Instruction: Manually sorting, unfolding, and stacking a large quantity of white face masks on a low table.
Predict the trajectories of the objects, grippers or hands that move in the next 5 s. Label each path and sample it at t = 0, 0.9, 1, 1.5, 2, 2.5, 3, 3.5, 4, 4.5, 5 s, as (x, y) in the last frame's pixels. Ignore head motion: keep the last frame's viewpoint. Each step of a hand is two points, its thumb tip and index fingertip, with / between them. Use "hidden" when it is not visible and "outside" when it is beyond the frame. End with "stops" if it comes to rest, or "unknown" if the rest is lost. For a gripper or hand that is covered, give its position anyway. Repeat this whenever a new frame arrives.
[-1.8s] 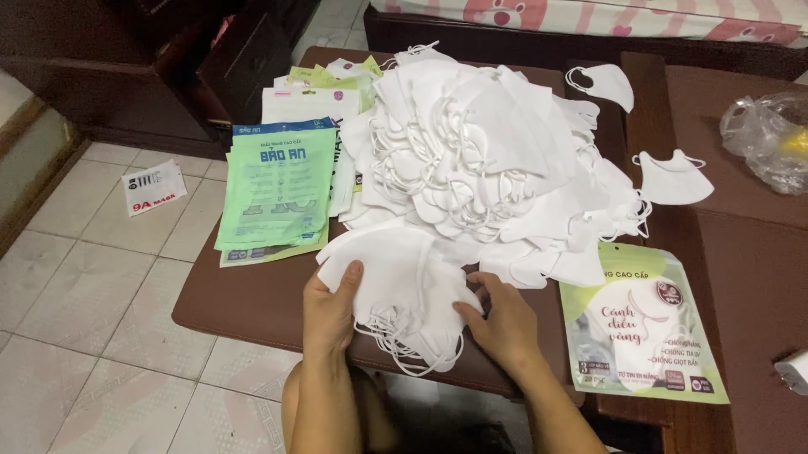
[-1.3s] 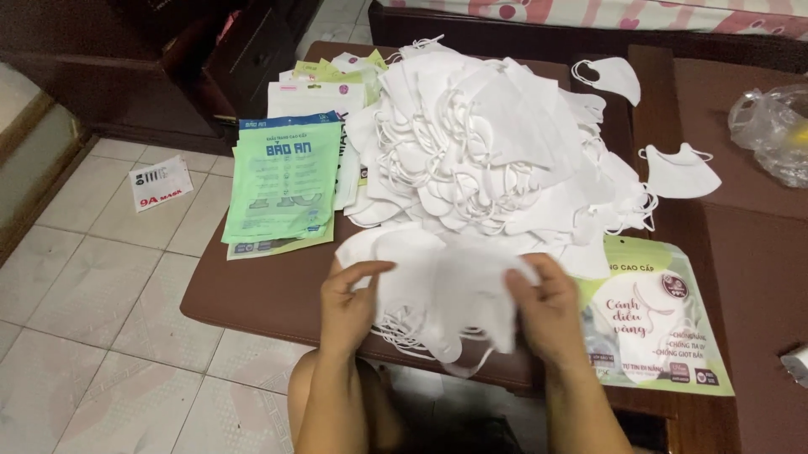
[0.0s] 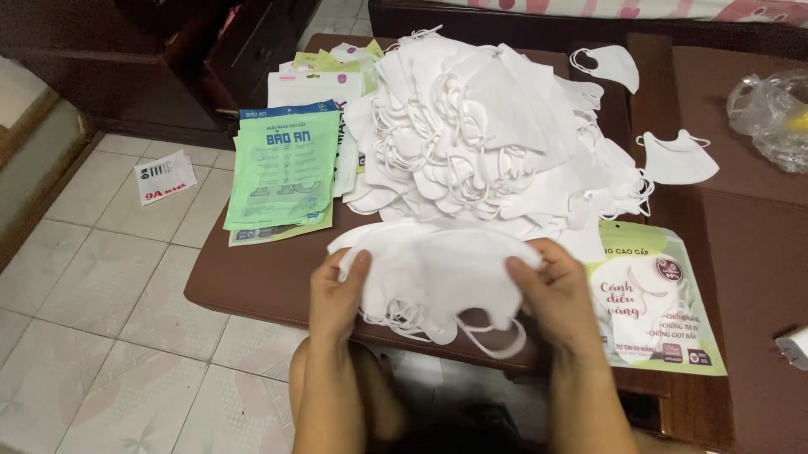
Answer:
stack of white face masks: (385, 271) (340, 260) (341, 262) (375, 266) (413, 275) (333, 263) (339, 269) (385, 280) (397, 274) (421, 281) (422, 278)
white mask with ear loops: (477, 275) (340, 254) (341, 255) hidden hidden hidden hidden hidden hidden hidden hidden
white mask with ear cutouts: hidden (423, 277) (423, 279) (495, 277) (432, 275) (335, 260) (342, 267) (389, 277) (400, 271) hidden hidden
white mask with ear cutouts: hidden hidden hidden hidden hidden (423, 267) (461, 276) (469, 296) (534, 280) (438, 281) (433, 278)
left hand: (367, 255)/(371, 257) (304, 256)/(298, 263) (305, 256)/(301, 263) (358, 258)/(353, 257) (405, 266)/(396, 262) (296, 260)/(287, 253) (303, 265)/(293, 262) (354, 264)/(344, 263) (372, 260)/(363, 261) (418, 270)/(406, 267) (419, 264)/(412, 259)
right hand: (511, 259)/(511, 251) (434, 279)/(445, 245) (433, 279)/(443, 245) (516, 261)/(518, 247) (457, 273)/(468, 260) (436, 280)/(448, 246) (480, 296)/(486, 270) (479, 295)/(497, 255) (548, 285)/(568, 247) (458, 283)/(475, 230) (530, 246)/(540, 222)

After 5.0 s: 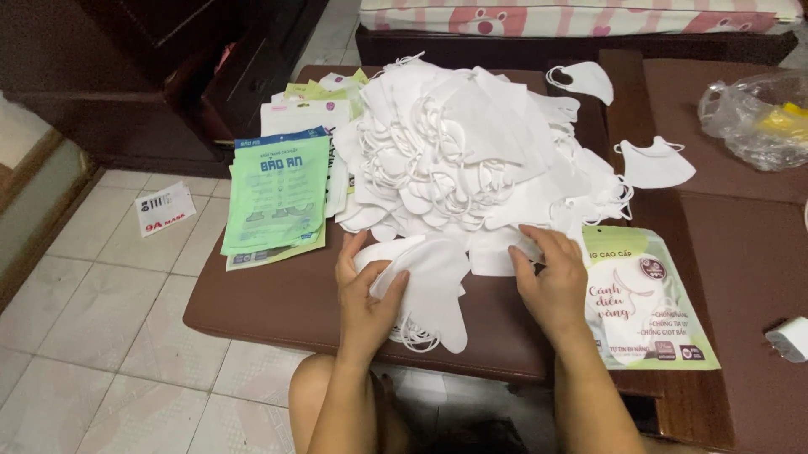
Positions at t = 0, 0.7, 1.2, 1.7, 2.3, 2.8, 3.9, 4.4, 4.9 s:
stack of white face masks: (412, 285) (415, 284) (418, 287) (423, 290) (418, 289) (355, 288) (370, 291) (303, 282) (320, 282)
white mask with ear loops: (524, 206) (520, 207) (594, 226) (434, 287) (427, 286) (356, 282) hidden hidden hidden
white mask with ear loops: hidden hidden hidden hidden hidden (425, 266) (417, 281) (302, 270) (319, 273)
left hand: (408, 272)/(401, 268) (389, 275)/(368, 247) (395, 276)/(378, 248) (395, 277)/(389, 256) (398, 288)/(388, 276) (323, 287)/(320, 274) (343, 279)/(344, 280) (280, 290)/(282, 275) (290, 292)/(291, 279)
right hand: (513, 251)/(521, 227) (540, 215)/(560, 189) (648, 234)/(653, 222) (481, 264)/(480, 252) (470, 262)/(472, 254) (468, 259)/(472, 245) (441, 288)/(447, 264) (429, 275)/(435, 253) (423, 280)/(429, 254)

